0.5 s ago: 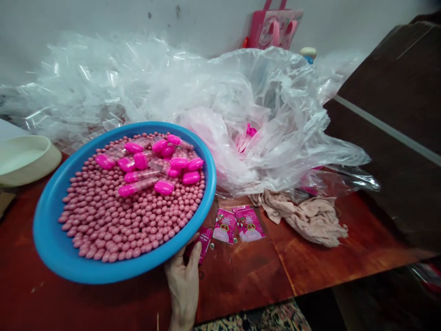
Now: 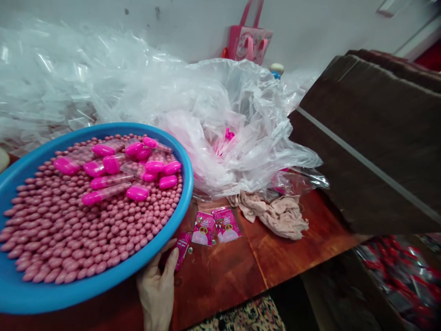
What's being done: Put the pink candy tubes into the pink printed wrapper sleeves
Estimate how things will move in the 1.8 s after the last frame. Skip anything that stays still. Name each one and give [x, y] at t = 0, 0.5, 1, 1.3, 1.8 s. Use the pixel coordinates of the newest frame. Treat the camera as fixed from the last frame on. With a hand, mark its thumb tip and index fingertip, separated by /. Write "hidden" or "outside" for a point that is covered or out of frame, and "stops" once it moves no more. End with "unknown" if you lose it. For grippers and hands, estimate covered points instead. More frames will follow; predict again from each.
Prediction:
pink printed wrapper sleeve: [182, 249] [185, 255] [194, 262] [201, 268] [210, 254]
left hand: [170, 247]/[168, 243] [178, 248]/[174, 242] [189, 251]/[186, 244] [186, 251]/[197, 251] [205, 248]/[203, 245]

